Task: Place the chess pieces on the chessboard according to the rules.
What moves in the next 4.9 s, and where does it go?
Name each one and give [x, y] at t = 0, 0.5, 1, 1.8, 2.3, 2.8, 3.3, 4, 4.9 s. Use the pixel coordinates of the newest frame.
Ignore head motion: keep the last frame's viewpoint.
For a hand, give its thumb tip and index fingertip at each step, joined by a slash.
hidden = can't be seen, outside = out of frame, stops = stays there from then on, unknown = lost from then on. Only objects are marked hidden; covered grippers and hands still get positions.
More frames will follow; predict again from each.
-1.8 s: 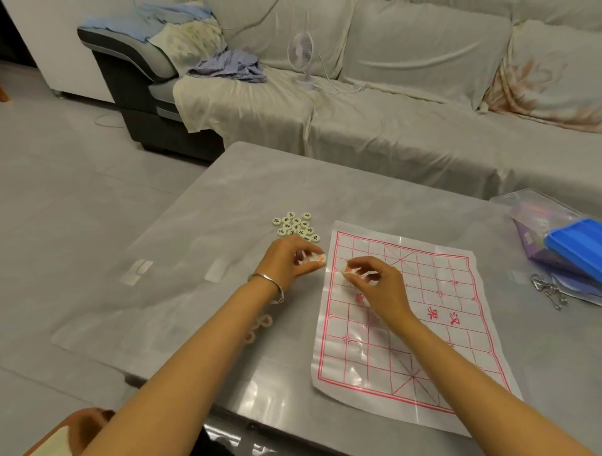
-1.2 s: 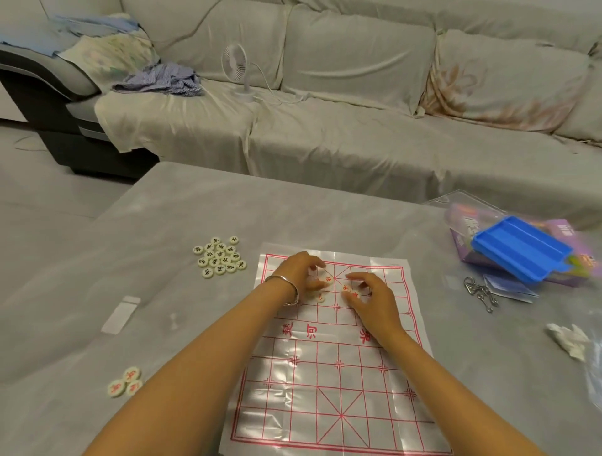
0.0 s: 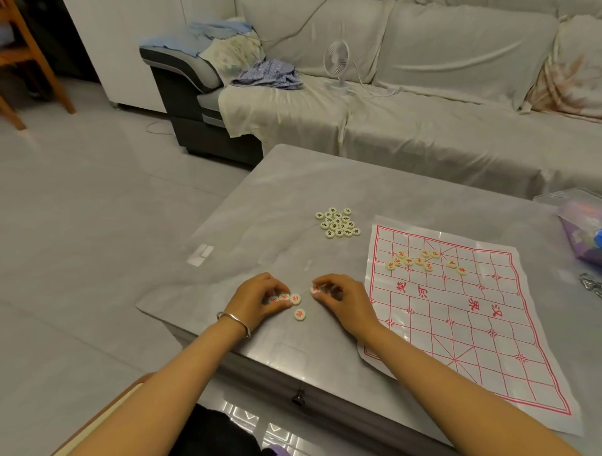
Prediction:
round red-marked chess piece: [300, 314] [300, 314] [300, 314] [300, 314] [334, 298] [481, 278] hidden hidden hidden
round red-marked chess piece: [295, 299] [295, 299] [295, 299] [295, 299] [303, 292] [411, 270] [413, 277] stops
round red-marked chess piece: [274, 300] [403, 265] [435, 274] hidden hidden hidden hidden hidden hidden
round red-marked chess piece: [284, 298] [413, 267] [445, 276] hidden hidden hidden hidden hidden hidden
round red-marked chess piece: [315, 291] [449, 272] [466, 277] hidden hidden hidden hidden hidden hidden
round red-marked chess piece: [326, 290] [459, 276] [477, 284] hidden hidden hidden hidden hidden hidden
left hand: [293, 304]/[289, 295] [419, 270]/[415, 257] [449, 279]/[444, 262] [302, 294]/[301, 281] [309, 297]/[307, 288] [418, 272]/[412, 262] [373, 236]/[365, 219] [355, 226]/[356, 211] [298, 287]/[304, 268]
right hand: [315, 292]/[312, 283] [446, 273]/[446, 265] [465, 278]/[466, 268] [317, 308]/[316, 286] [330, 299]/[332, 293] [480, 275]/[481, 269] [447, 253]/[449, 246] [387, 236]/[384, 227] [346, 306]/[336, 284]

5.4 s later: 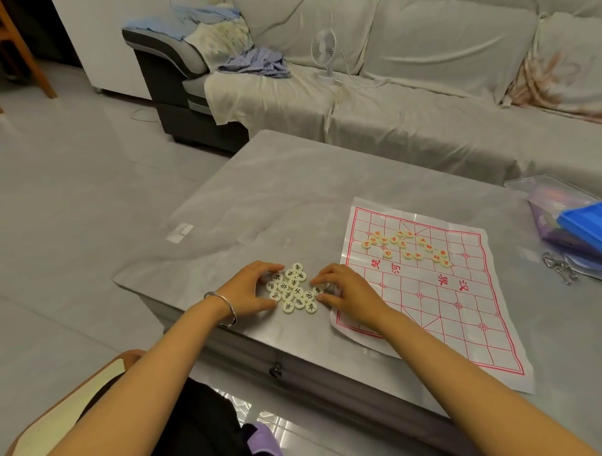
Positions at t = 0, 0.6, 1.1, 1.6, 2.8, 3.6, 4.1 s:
left hand: [278, 299]/[285, 265] [287, 289]/[286, 278] [291, 292]/[291, 276] [288, 293]/[282, 281] [424, 305]/[418, 290] [287, 325]/[282, 286] [296, 307]/[296, 293]
right hand: [315, 294]/[309, 281] [322, 279]/[318, 268] [358, 289]/[359, 273] [306, 304]/[305, 288] [439, 313]/[437, 302] [293, 309]/[291, 279] [303, 305]/[301, 290]

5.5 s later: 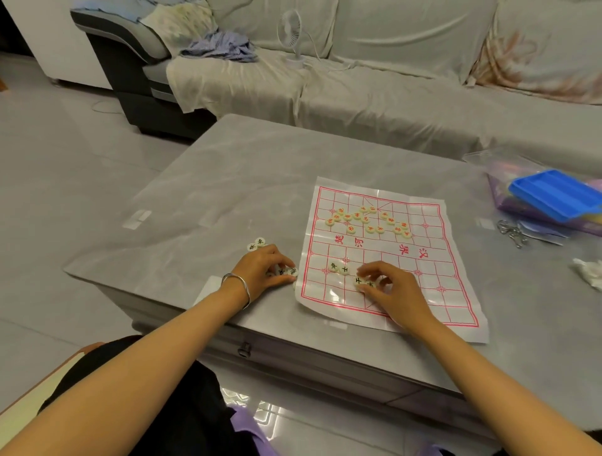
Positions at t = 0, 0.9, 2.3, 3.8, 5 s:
left hand: [292, 277]/[291, 264] [273, 281]/[274, 264] [364, 296]/[350, 249] [256, 266]/[253, 239] [376, 299]/[379, 283]
right hand: [358, 285]/[357, 272] [297, 294]/[297, 278] [399, 291]/[407, 259] [264, 255]/[260, 229] [406, 297]/[403, 283]

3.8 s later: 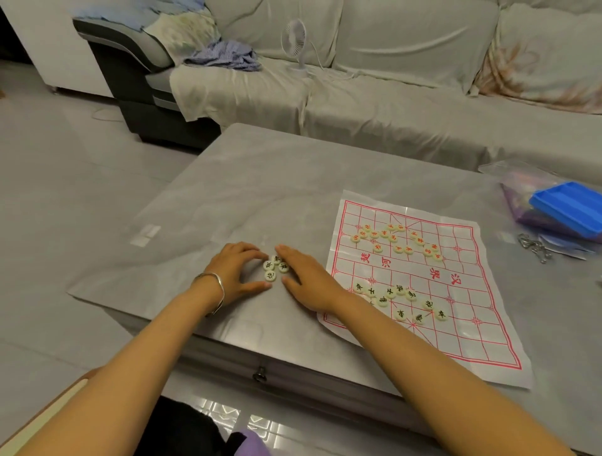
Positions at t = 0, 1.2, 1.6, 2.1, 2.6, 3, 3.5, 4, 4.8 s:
black chariot chess piece: hidden hidden hidden hidden hidden [437, 324] [437, 324] [436, 322] [355, 330]
round black-marked chess piece: hidden hidden hidden hidden hidden [372, 283] [364, 273] [364, 277] [362, 283]
left hand: [274, 286]/[268, 256] [404, 322]/[404, 304] [394, 322]/[394, 288] [371, 322]/[352, 263] [364, 332]/[347, 264] [385, 308]/[373, 266] [385, 276]/[381, 271] [386, 268]/[378, 262] [331, 338]/[333, 291]
right hand: [282, 274]/[277, 245] [435, 320]/[431, 304] [428, 326]/[423, 311] [391, 316]/[378, 288] [383, 304]/[364, 279] [458, 306]/[447, 294] [450, 299]/[440, 288] [437, 325]/[436, 316] [352, 332]/[355, 323]

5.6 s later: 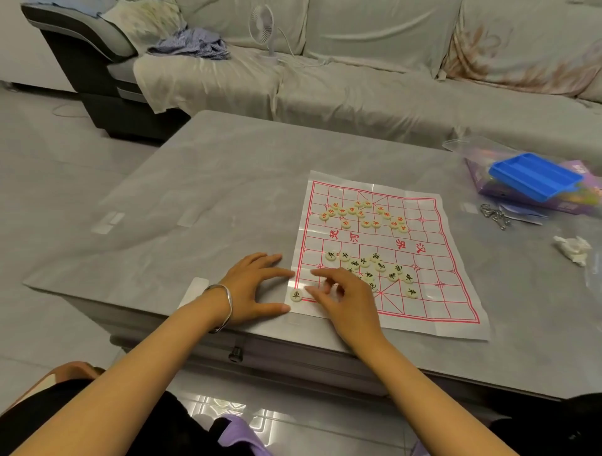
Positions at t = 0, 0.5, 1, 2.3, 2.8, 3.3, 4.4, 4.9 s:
black horse chess piece: [325, 286] [321, 291] [318, 299] stops
black elephant chess piece: [364, 262] [364, 262] [364, 262] [364, 262] [364, 262] [338, 300] [341, 304] [341, 304]
left hand: [290, 308]/[295, 269] [300, 298]/[300, 281] [300, 298]/[301, 282] [365, 259]/[354, 249] [362, 260]/[356, 255] [326, 270]/[324, 260] [323, 290]/[321, 276] [334, 252]/[331, 236]
right hand: [308, 285]/[310, 271] [316, 291]/[315, 281] [313, 300]/[313, 291] [400, 262]/[399, 251] [380, 262]/[376, 251] [338, 294]/[339, 292] [353, 274]/[353, 263] [340, 252]/[339, 241]

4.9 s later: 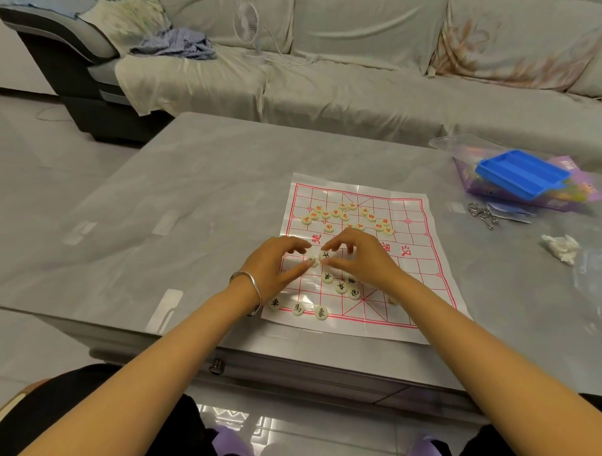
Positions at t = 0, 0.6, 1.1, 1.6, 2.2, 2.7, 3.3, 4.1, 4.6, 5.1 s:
black advisor chess piece: [325, 256] [349, 284] [351, 314] [346, 316] stops
black general chess piece: [359, 262] [359, 262] [359, 262] [359, 262] [359, 262] [359, 262] [359, 262] [384, 252] [379, 313] [375, 320]
left hand: [313, 259]/[310, 242] [347, 278]/[344, 257] [332, 303]/[329, 284] [323, 316]/[326, 298] [326, 307]/[325, 288] [327, 277]/[321, 246] [335, 280]/[339, 253] [333, 261]/[339, 248] [333, 266]/[341, 257] [330, 268]/[336, 260]
right hand: [321, 258]/[320, 247] [341, 291]/[338, 266] [344, 322]/[345, 306] [344, 319]/[346, 309] [353, 307]/[355, 296] [396, 271]/[392, 264] [380, 268]/[377, 259] [383, 248]/[377, 243] [372, 304]/[370, 300] [370, 321]/[369, 310]

